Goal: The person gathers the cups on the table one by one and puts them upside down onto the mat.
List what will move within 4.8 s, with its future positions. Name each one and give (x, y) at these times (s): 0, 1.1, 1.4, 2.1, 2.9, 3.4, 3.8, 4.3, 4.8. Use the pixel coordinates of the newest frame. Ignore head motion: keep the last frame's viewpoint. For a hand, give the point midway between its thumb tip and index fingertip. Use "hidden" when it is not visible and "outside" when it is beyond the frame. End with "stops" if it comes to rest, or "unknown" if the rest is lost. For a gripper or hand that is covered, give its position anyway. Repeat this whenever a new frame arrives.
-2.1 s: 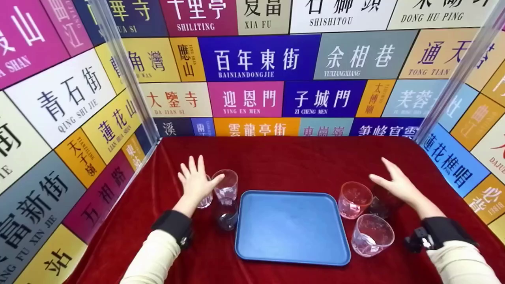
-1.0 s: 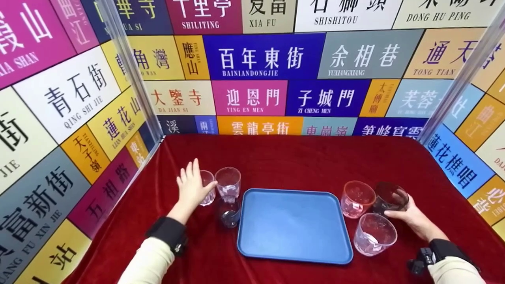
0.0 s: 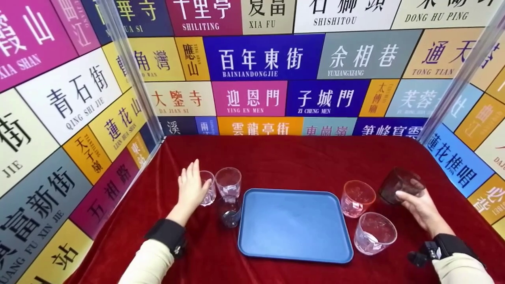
dark smoky tumbler: (398, 186) (348, 155) (326, 159) (298, 173) (293, 181) (292, 184) (292, 184) (276, 176) (265, 183)
left hand: (208, 166) (226, 165) (232, 166) (273, 172) (291, 180) (292, 183) (291, 181) (280, 177) (268, 182)
right hand: (408, 183) (357, 148) (334, 156) (303, 172) (294, 178) (292, 181) (299, 169) (326, 157) (336, 156)

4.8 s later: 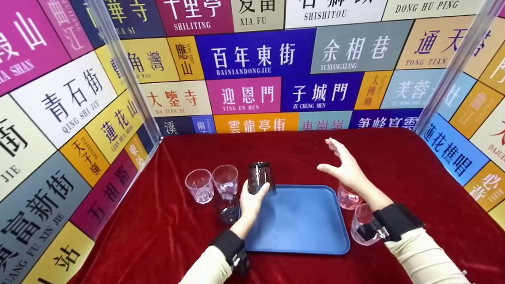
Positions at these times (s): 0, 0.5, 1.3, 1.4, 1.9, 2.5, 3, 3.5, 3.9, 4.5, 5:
dark smoky tumbler: (260, 178) (258, 181) (261, 183) (260, 184) (260, 190) stops
large clear tumbler: (365, 226) (365, 226) (365, 226) (365, 226) (365, 226) (365, 226) (365, 226) (365, 226) (363, 224) (365, 226) (348, 207)
left hand: (264, 178) (264, 182) (264, 186) (264, 187) (265, 192) (267, 180) (259, 189) (258, 195) (258, 196) (259, 197) (262, 194)
right hand: (329, 149) (334, 149) (337, 152) (336, 152) (336, 153) (361, 145) (395, 196) (378, 214) (376, 217) (377, 217) (372, 193)

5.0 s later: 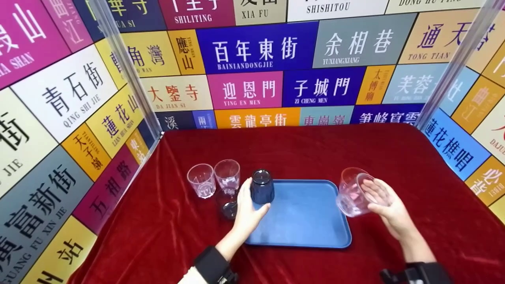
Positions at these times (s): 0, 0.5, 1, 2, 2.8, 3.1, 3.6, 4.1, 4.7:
large clear tumbler: (358, 196) (332, 176) (323, 182) (306, 186) (262, 207) (261, 210) (257, 213) stops
left hand: (265, 188) (278, 185) (299, 177) (305, 181) (268, 197) (269, 200) (269, 201) (269, 205) (269, 207)
right hand: (374, 187) (351, 172) (340, 180) (325, 184) (396, 196) (392, 208) (390, 210) (389, 213) (393, 214)

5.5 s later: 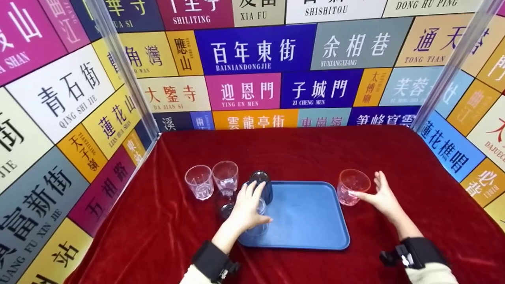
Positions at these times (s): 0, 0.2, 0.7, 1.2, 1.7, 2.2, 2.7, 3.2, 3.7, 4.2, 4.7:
pink translucent tumbler: (353, 188) (353, 188) (352, 187) (351, 188) (355, 181) (354, 172) (337, 173) (331, 174) (317, 182) (314, 185) (311, 183)
left hand: (273, 198) (272, 195) (272, 196) (270, 197) (270, 196) (273, 196) (283, 191) (297, 182) (310, 175) stops
right hand: (374, 177) (368, 177) (363, 178) (359, 180) (364, 174) (366, 166) (354, 167) (350, 173) (334, 183) (329, 185) (335, 183)

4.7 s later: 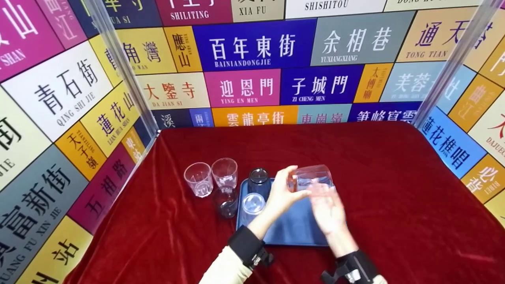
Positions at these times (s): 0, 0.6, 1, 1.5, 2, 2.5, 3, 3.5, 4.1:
pink translucent tumbler: (311, 180) (297, 181) (290, 189) (286, 189) (286, 191) (286, 186) stops
left hand: (309, 175) (303, 171) (298, 177) (295, 180) (296, 179) (284, 144) (200, 143) (198, 174) (201, 172)
right hand: (334, 180) (376, 178) (383, 184) (390, 191) (393, 191) (395, 191) (394, 188) (390, 191) (390, 193)

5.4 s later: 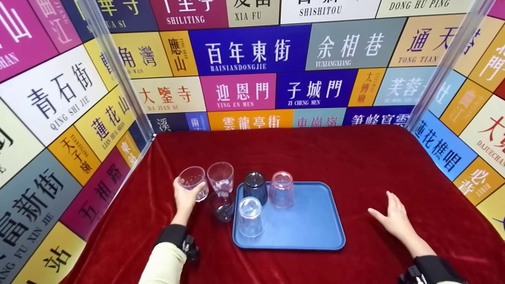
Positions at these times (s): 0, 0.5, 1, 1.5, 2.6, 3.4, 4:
short clear faceted tumbler: (194, 185) (187, 173) (209, 159) (245, 162) (297, 171) (298, 172) (303, 169)
left hand: (197, 176) (186, 165) (204, 151) (243, 151) (291, 161) (293, 160) (283, 162)
right hand: (383, 197) (386, 196) (383, 193) (372, 185) (311, 167) (306, 171) (315, 167)

